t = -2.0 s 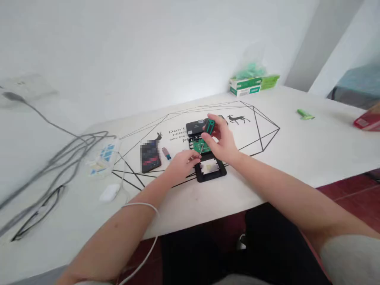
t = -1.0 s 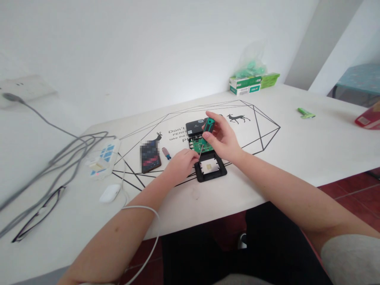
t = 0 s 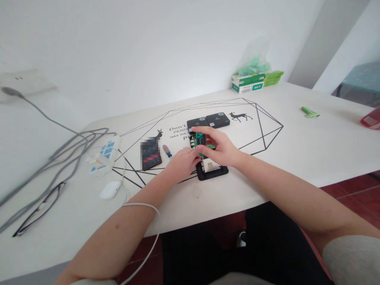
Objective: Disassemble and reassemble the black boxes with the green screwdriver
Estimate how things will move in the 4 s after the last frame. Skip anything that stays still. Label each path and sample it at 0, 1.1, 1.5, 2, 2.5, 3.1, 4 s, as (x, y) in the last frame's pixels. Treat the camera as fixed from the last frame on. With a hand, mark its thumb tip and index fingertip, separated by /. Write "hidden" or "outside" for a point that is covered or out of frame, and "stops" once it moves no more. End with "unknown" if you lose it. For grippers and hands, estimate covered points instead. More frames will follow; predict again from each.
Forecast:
green-handled screwdriver: (200, 142) (201, 147) (200, 149) (204, 134) (219, 115) (223, 116) (223, 117)
left hand: (198, 158)/(201, 159) (199, 158)/(201, 159) (199, 157)/(198, 158) (196, 145)/(200, 145) (209, 144)/(210, 141) (211, 146)/(212, 141) (216, 152)/(219, 146)
right hand: (198, 147)/(189, 131) (196, 149)/(192, 139) (197, 144)/(193, 137) (201, 139)/(201, 119) (216, 113)/(223, 100) (222, 113)/(231, 98) (218, 118)/(225, 102)

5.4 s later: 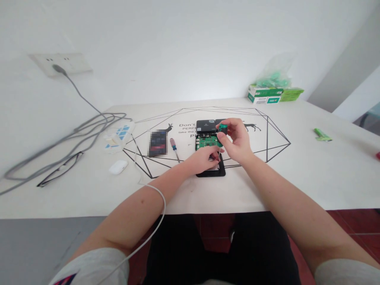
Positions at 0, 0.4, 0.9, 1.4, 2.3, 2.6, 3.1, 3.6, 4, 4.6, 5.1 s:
green-handled screwdriver: (222, 134) (220, 136) (220, 139) (219, 141) (223, 141) (222, 140) (224, 141) (220, 141) (228, 138) (220, 138) (222, 138)
left hand: (216, 162)/(219, 162) (214, 162)/(218, 162) (214, 163)/(217, 163) (196, 138)/(200, 137) (180, 149)/(188, 138) (192, 147)/(191, 135) (196, 152)/(189, 139) stops
right hand: (219, 134)/(222, 125) (216, 137)/(219, 127) (212, 141)/(218, 131) (218, 135)/(225, 131) (221, 134)/(229, 127) (228, 128)/(229, 128) (223, 136)/(231, 130) (224, 133)/(226, 128) (219, 136)/(223, 136) (222, 130)/(216, 122) (222, 132)/(222, 126)

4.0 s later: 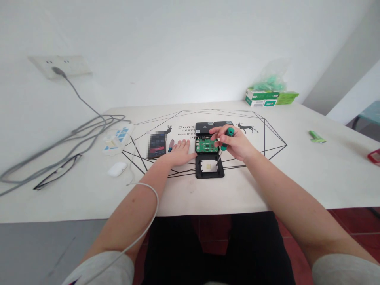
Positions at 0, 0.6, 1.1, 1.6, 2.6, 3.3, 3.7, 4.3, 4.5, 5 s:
green-handled screwdriver: (226, 140) (220, 140) (221, 140) (222, 139) (220, 139) (228, 135) (238, 144) (242, 142) stops
black box cover with metal plate: (210, 166) (210, 166) (210, 166) (210, 166) (209, 165) (211, 165) (199, 142) (190, 132) (194, 133) (206, 141)
left hand: (196, 153)/(189, 141) (196, 153)/(188, 141) (196, 154)/(190, 143) (195, 153)/(191, 142) (213, 174)/(211, 164) (211, 174)/(211, 166) (201, 138)/(203, 139) (195, 133)/(187, 123) (197, 136)/(191, 121) (197, 143)/(199, 132)
right hand: (218, 138)/(222, 138) (221, 132)/(215, 124) (221, 135)/(221, 128) (223, 134)/(225, 128) (227, 130)/(224, 127) (228, 122)/(231, 122) (233, 136)/(233, 137) (198, 142)/(198, 135) (201, 152)/(200, 134) (211, 152)/(209, 133)

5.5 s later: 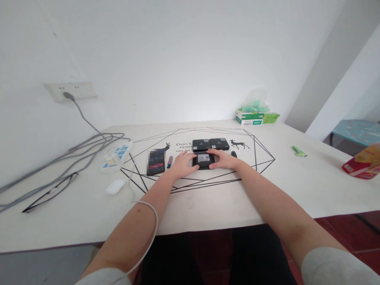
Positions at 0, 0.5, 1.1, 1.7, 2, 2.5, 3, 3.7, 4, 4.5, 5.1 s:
black box cover with metal plate: (204, 159) (204, 160) (204, 160) (204, 163) (201, 168) (201, 168) (201, 168) (201, 168) (200, 164) stops
black box base with green circuit board: (204, 166) (204, 166) (204, 166) (205, 171) (200, 177) (201, 178) (201, 177) (200, 177) (200, 172) stops
left hand: (198, 167)/(197, 157) (194, 163)/(196, 157) (195, 164)/(197, 159) (184, 159)/(186, 161) (187, 161)/(187, 164) (190, 157)/(191, 160) (195, 158)/(196, 161) (187, 160)/(187, 162) (188, 160)/(188, 163) (186, 153)/(188, 155) (196, 154)/(197, 158)
right hand: (209, 169)/(206, 152) (208, 164)/(207, 151) (208, 164)/(207, 152) (211, 175)/(206, 154) (206, 172)/(204, 160) (202, 159)/(205, 160) (201, 155)/(206, 161) (206, 178)/(201, 157) (205, 174)/(199, 156) (203, 155)/(202, 152) (199, 156)/(198, 157)

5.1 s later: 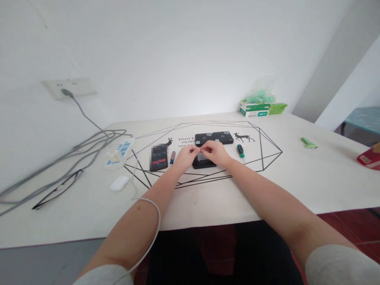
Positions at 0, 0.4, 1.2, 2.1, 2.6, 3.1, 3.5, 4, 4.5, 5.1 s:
green-handled screwdriver: (241, 151) (241, 151) (241, 151) (241, 151) (241, 151) (241, 151) (241, 151) (240, 154) (239, 156) (221, 131)
left hand: (198, 148)/(200, 152) (183, 157)/(181, 157) (185, 158)/(185, 159) (190, 152)/(194, 149) (195, 143)/(199, 141) (190, 141)/(198, 140) (191, 142)/(199, 140) (204, 155)/(193, 140) (207, 170)/(196, 150) (206, 172)/(200, 150)
right hand: (202, 150)/(201, 151) (214, 151)/(211, 152) (214, 150)/(208, 151) (213, 149)/(207, 147) unknown

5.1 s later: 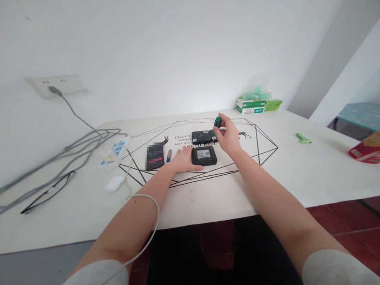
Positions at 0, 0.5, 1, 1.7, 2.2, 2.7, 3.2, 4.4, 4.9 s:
right hand: (215, 128)/(217, 115) (212, 132)/(211, 120) (212, 131)/(209, 123) (208, 132)/(213, 123) (214, 130)/(211, 121) (209, 134)/(210, 123) (212, 131)/(209, 121) (212, 131)/(214, 124) (211, 131)/(210, 126)

